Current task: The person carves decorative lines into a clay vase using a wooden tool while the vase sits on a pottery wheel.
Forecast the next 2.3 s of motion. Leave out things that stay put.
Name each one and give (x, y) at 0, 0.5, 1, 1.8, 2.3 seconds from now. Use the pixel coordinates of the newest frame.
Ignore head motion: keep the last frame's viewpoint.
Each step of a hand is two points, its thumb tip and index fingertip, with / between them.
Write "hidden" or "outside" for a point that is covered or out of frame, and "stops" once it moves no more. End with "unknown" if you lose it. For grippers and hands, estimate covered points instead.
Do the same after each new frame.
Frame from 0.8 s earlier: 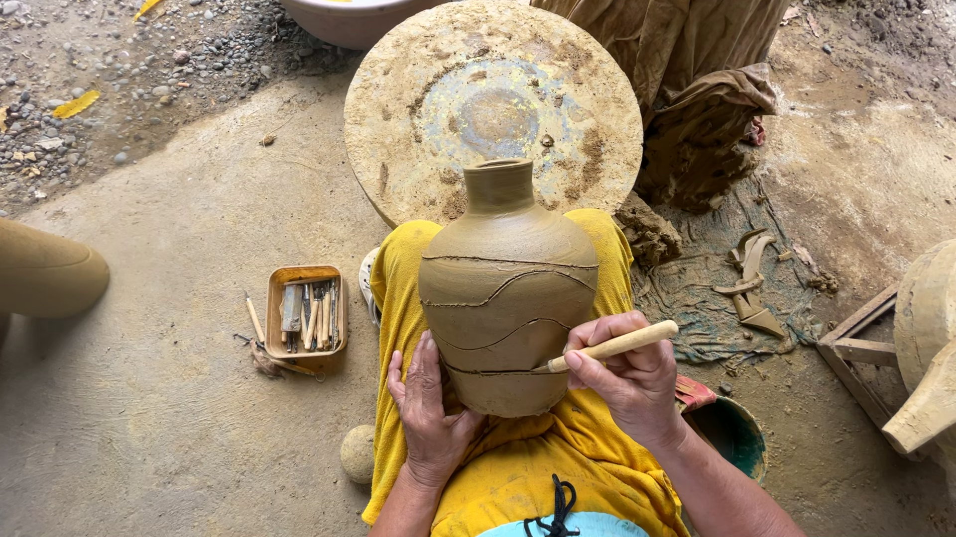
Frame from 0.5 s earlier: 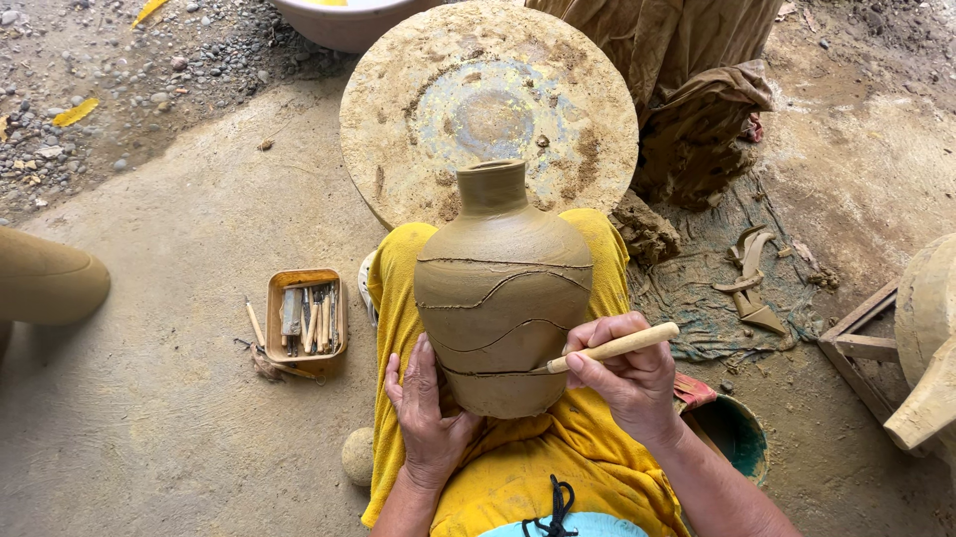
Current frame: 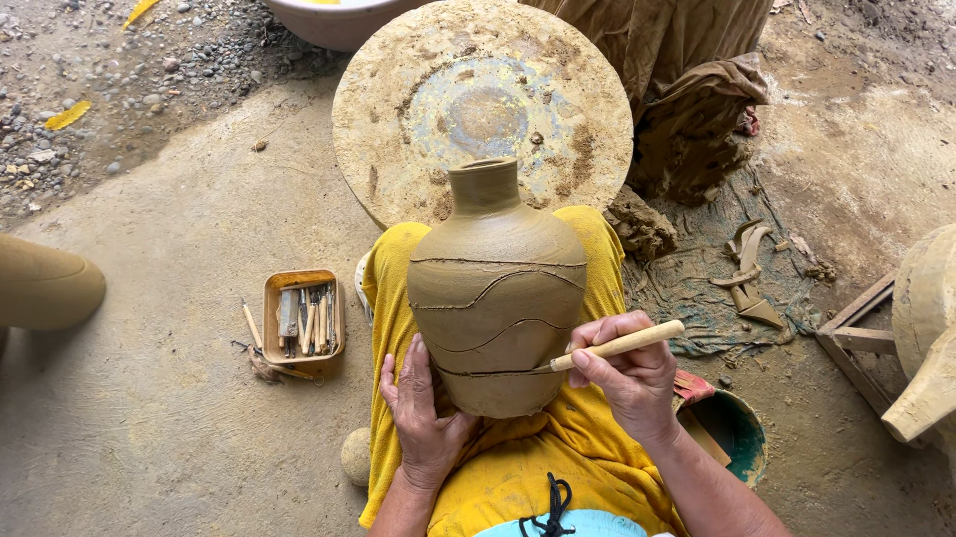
wooden-handled carving tool: (617, 345) (625, 353) (633, 356) (628, 367) (625, 369)
right hand: (582, 356)/(602, 342) (593, 360)/(612, 346) (604, 361)/(621, 348) (598, 371)/(614, 357) (599, 374)/(613, 358)

